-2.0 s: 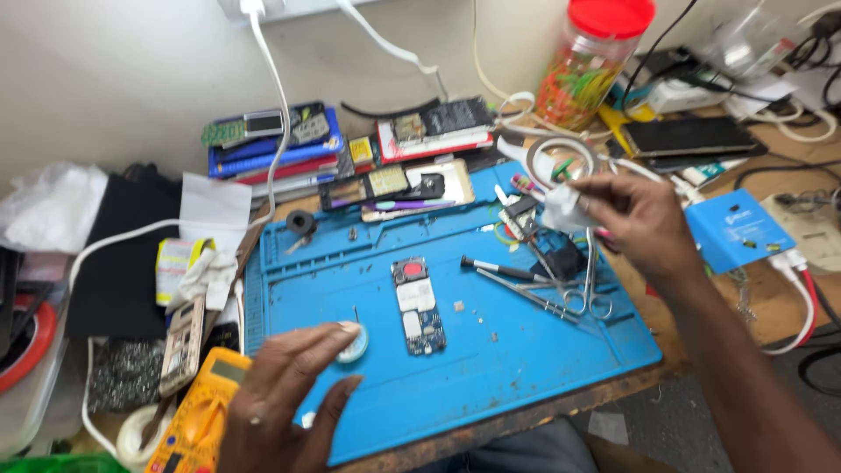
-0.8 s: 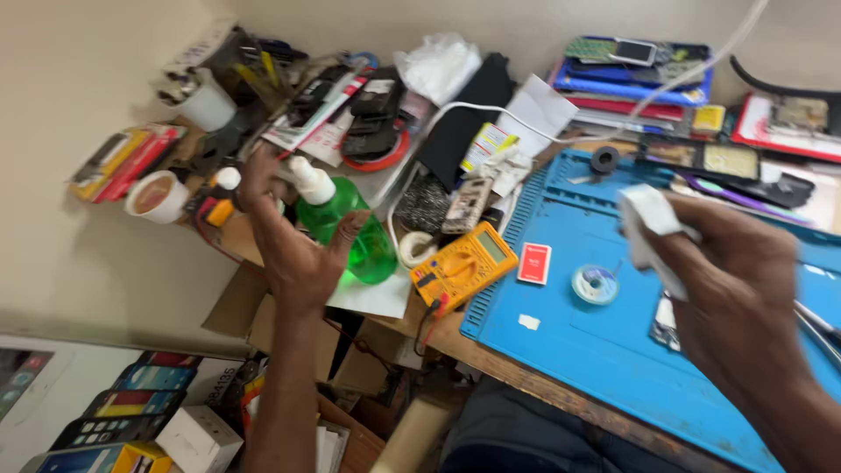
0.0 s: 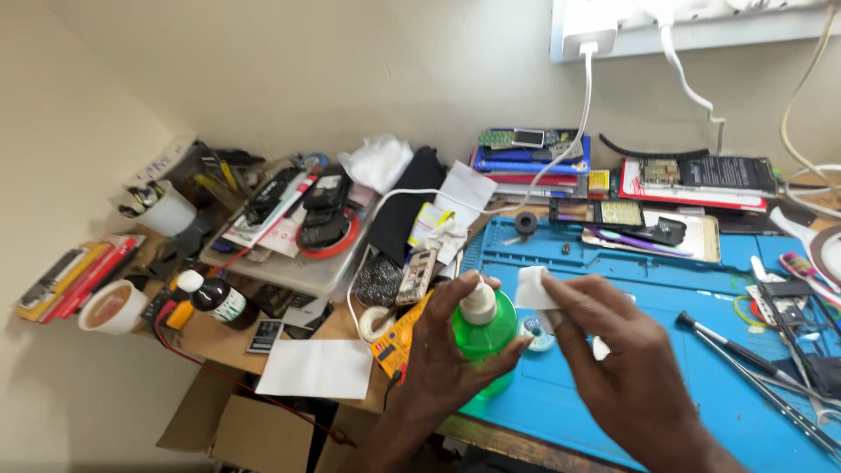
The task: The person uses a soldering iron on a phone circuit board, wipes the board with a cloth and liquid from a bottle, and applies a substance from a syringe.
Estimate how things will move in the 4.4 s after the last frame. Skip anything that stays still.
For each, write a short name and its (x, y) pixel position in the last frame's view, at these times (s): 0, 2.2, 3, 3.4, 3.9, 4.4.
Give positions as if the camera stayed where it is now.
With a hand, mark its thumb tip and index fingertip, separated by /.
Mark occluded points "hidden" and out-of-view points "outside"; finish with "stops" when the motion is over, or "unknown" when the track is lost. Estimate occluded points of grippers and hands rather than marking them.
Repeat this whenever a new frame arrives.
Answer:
white cloth wipe: (534, 289) (698, 384) (661, 373) stops
green spray bottle: (484, 335) (309, 314) stops
left hand: (526, 345)/(471, 277) (411, 334)/(354, 275) (623, 393)/(635, 331) stops
right hand: (553, 325)/(542, 281) (729, 421)/(688, 372) (708, 419)/(651, 374) (710, 412)/(655, 383) (707, 412)/(656, 376) (709, 402)/(652, 366)

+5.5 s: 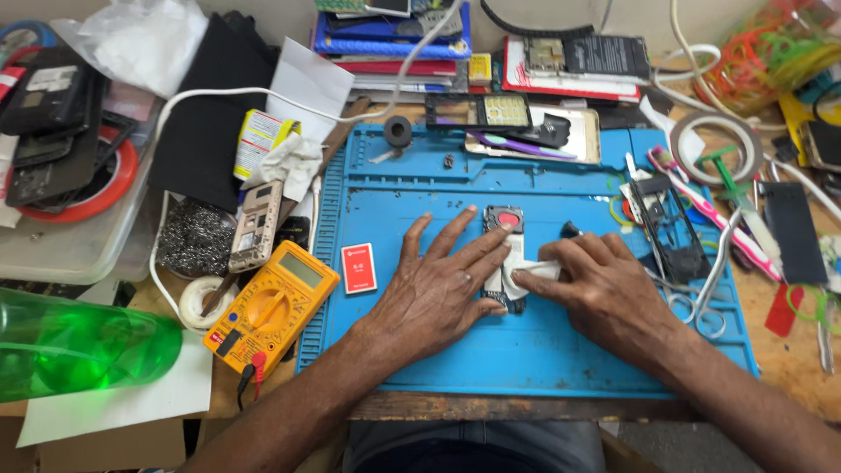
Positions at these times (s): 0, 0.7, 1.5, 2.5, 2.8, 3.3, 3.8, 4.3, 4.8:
white cloth wipe: (528, 275) (568, 276) (533, 287) (535, 282) (556, 283) (540, 298) (536, 289) (530, 288) (556, 291)
right hand: (562, 297)/(516, 281) (596, 295)/(566, 274) (566, 316)/(530, 290) (567, 315)/(529, 295) (588, 294)/(553, 281) (575, 312)/(530, 298) (573, 305)/(530, 285) (563, 307)/(522, 286) (591, 298)/(556, 282)

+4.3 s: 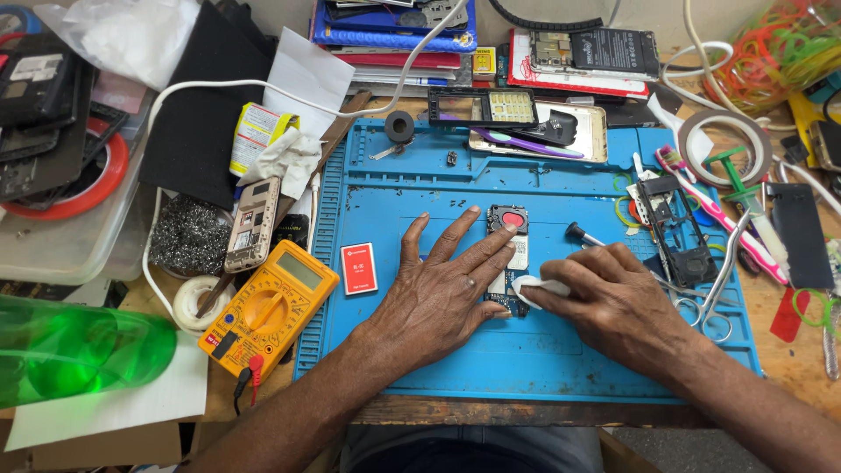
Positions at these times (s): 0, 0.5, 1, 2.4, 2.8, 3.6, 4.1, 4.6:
white cloth wipe: (534, 289) (562, 293) (676, 234) (705, 230) (746, 237) (552, 306) (724, 147) (744, 152)
phone circuit board: (510, 259) (514, 262) (512, 274) (520, 302) (501, 314) (492, 309) (509, 307) (510, 305)
left hand: (503, 319)/(507, 252) (506, 318)/(510, 254) (480, 269)/(549, 256) (482, 309)/(508, 271) (461, 330)/(488, 294) (463, 336)/(484, 296) (472, 332)/(490, 291) (473, 328)/(495, 287)
right hand: (567, 308)/(526, 286) (597, 299)/(562, 283) (703, 251)/(697, 217) (726, 256)/(746, 239) (785, 241)/(782, 227) (517, 296)/(525, 281) (711, 219)/(710, 188) (575, 290)/(582, 277)

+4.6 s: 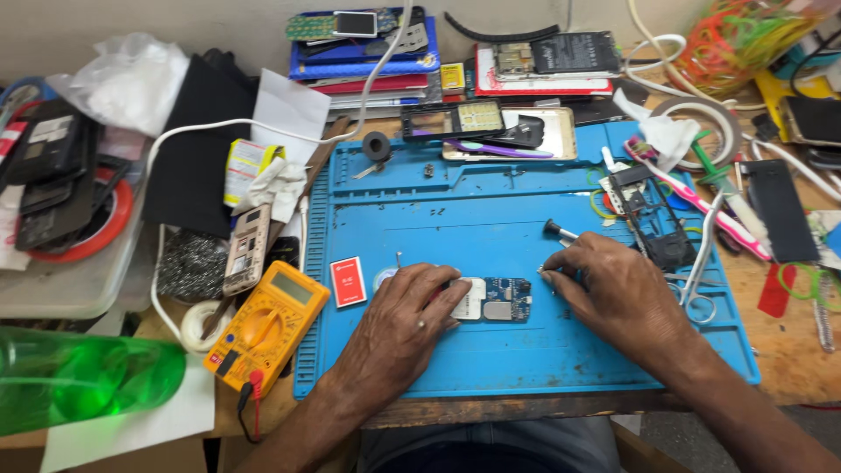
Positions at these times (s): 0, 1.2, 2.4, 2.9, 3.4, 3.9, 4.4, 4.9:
phone circuit board: (478, 298) (495, 306) stops
tiny metal connector: (541, 272) (519, 268) (516, 265) (515, 265) stops
left hand: (448, 325)/(463, 283) (512, 270)/(505, 273) (507, 267)/(503, 274) stops
right hand: (545, 281)/(552, 268) (531, 279)/(523, 260) (529, 278)/(526, 256) (524, 280)/(524, 260) (523, 279)/(527, 265) (523, 280)/(520, 263) (528, 286)/(523, 254) (525, 291)/(519, 272)

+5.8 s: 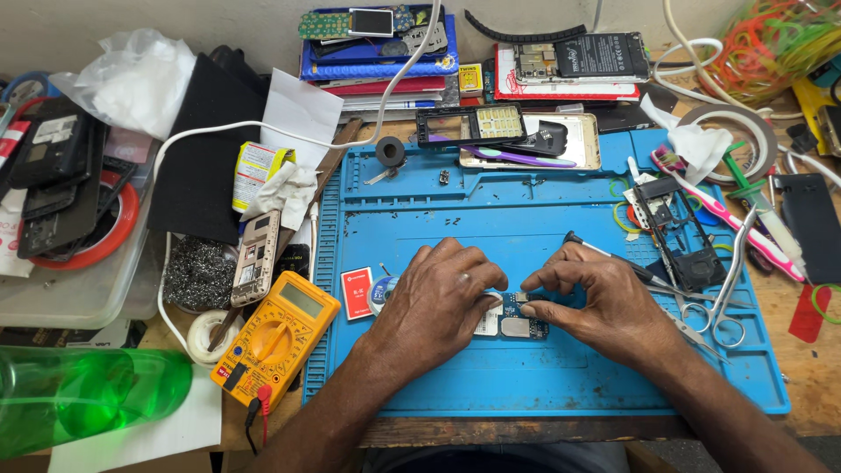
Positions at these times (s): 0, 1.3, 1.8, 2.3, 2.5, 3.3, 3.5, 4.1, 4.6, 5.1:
phone circuit board: (499, 318) (493, 307) (491, 301) (492, 296) (492, 296) (494, 298) (496, 302) (495, 295) stops
left hand: (494, 305)/(498, 291) (499, 333)/(494, 290) (495, 331)/(494, 286) (495, 330)/(494, 280) (497, 331)/(496, 280) (498, 334)/(503, 283) (495, 334)/(509, 293) (491, 332)/(517, 292) stops

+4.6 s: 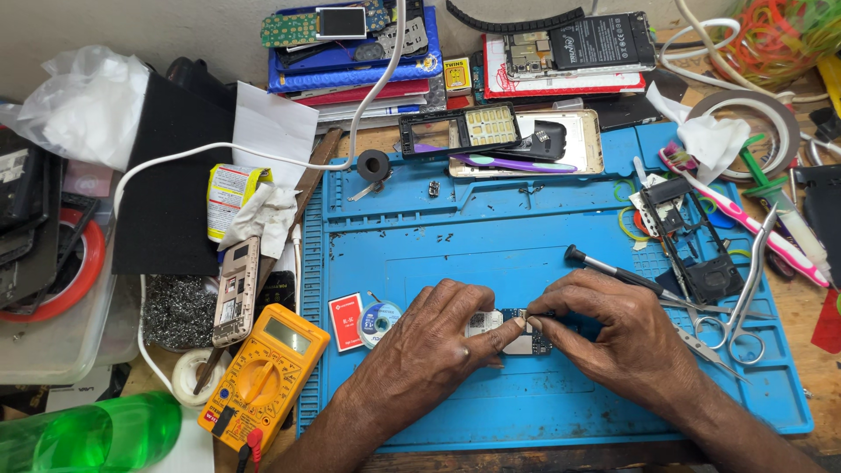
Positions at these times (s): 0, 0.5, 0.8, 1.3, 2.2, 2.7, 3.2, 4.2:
phone circuit board: (497, 330) (496, 331) (494, 332) (493, 333) (499, 332) (500, 332) (509, 339) (501, 313)
tiny metal connector: (522, 315) (522, 315) (521, 314) (520, 316) (523, 315) (524, 315) (527, 325) (518, 338)
left hand: (496, 369)/(524, 324) (497, 369)/(524, 324) (496, 369)/(523, 324) (495, 370)/(522, 323) (496, 373)/(521, 326) (495, 370)/(521, 327) (482, 349)/(510, 327) (486, 351)/(509, 337)
right hand: (539, 329)/(534, 310) (540, 328)/(533, 308) (541, 328)/(533, 309) (539, 329)/(533, 312) (551, 324)/(535, 307) (552, 325)/(533, 306) (554, 355)/(543, 332) (540, 350)/(529, 336)

